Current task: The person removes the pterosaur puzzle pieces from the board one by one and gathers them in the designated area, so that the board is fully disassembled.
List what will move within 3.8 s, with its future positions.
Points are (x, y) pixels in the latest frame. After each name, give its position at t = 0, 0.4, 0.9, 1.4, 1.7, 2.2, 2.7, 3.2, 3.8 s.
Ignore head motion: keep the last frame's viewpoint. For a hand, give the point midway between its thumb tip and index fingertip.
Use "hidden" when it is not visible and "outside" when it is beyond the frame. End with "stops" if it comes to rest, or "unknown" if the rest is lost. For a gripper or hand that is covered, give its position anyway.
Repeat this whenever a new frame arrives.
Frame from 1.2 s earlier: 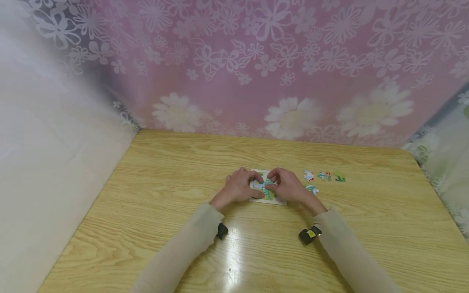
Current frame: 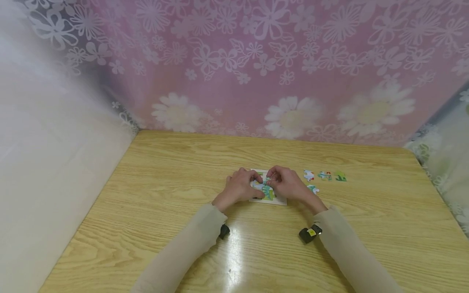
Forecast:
teal pterosaur puzzle piece: (267, 186) (267, 187) (274, 186) (292, 186) (305, 187) (322, 191) (329, 192) (329, 191) hidden
right hand: (272, 180) (273, 179) (279, 177) (296, 179) (309, 180) (328, 184) (333, 185) (333, 184) (325, 183)

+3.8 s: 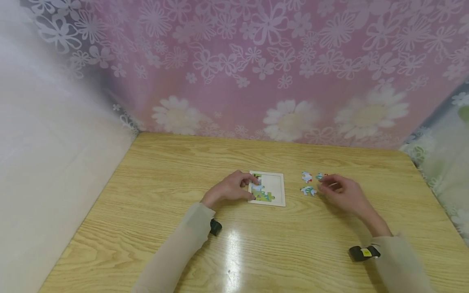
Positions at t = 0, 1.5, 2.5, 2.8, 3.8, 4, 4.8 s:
light green edge puzzle piece: (267, 196) (267, 196) (267, 196) (267, 196) (270, 195) (276, 194) (311, 191)
right hand: (323, 184) (275, 197) (275, 197) (274, 197) (280, 192) (285, 191) (322, 189)

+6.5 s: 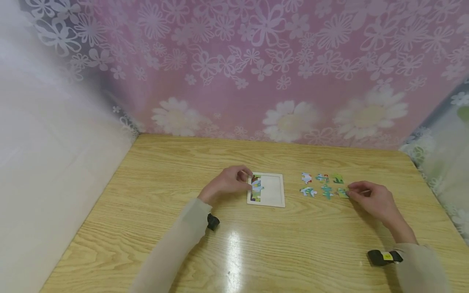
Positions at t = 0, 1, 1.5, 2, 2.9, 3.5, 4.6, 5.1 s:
right hand: (351, 189) (305, 177) (280, 178) (269, 179) (265, 182) (264, 181) (264, 178) (263, 176)

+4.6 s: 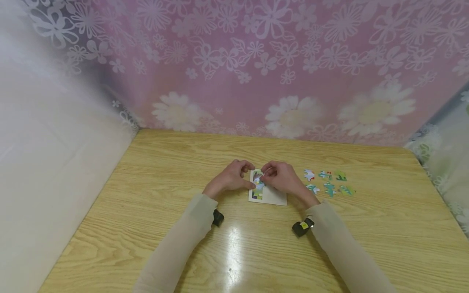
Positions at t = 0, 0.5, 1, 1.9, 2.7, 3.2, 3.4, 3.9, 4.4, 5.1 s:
brown, green and blue corner puzzle piece: (258, 175) (258, 174) (259, 174) (297, 187) (311, 202) stops
right hand: (266, 175) (266, 173) (265, 173) (304, 185) (318, 198) (318, 196) (313, 194) (290, 186) (274, 183) (267, 185)

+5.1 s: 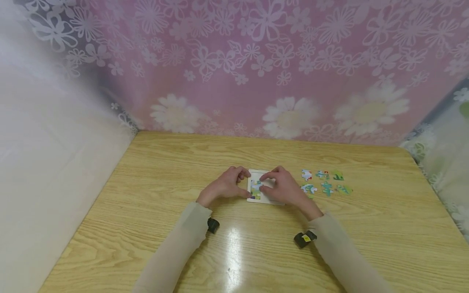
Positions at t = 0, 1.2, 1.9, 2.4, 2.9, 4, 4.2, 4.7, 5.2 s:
pale blue edge puzzle piece: (256, 185) (256, 184) (256, 185) (261, 183) (281, 184) (324, 199) (328, 203) stops
right hand: (265, 185) (264, 182) (263, 181) (269, 178) (289, 178) (331, 195) (334, 198) (335, 200) (324, 192)

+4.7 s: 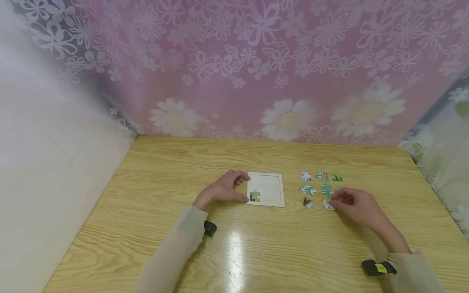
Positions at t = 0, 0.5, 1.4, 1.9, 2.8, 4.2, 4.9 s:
green and dark purple corner puzzle piece: (255, 197) (255, 197) (255, 197) (255, 197) (256, 196) (288, 193) (323, 195)
right hand: (334, 200) (322, 194) (274, 193) (265, 197) (264, 194) (297, 191) (332, 194)

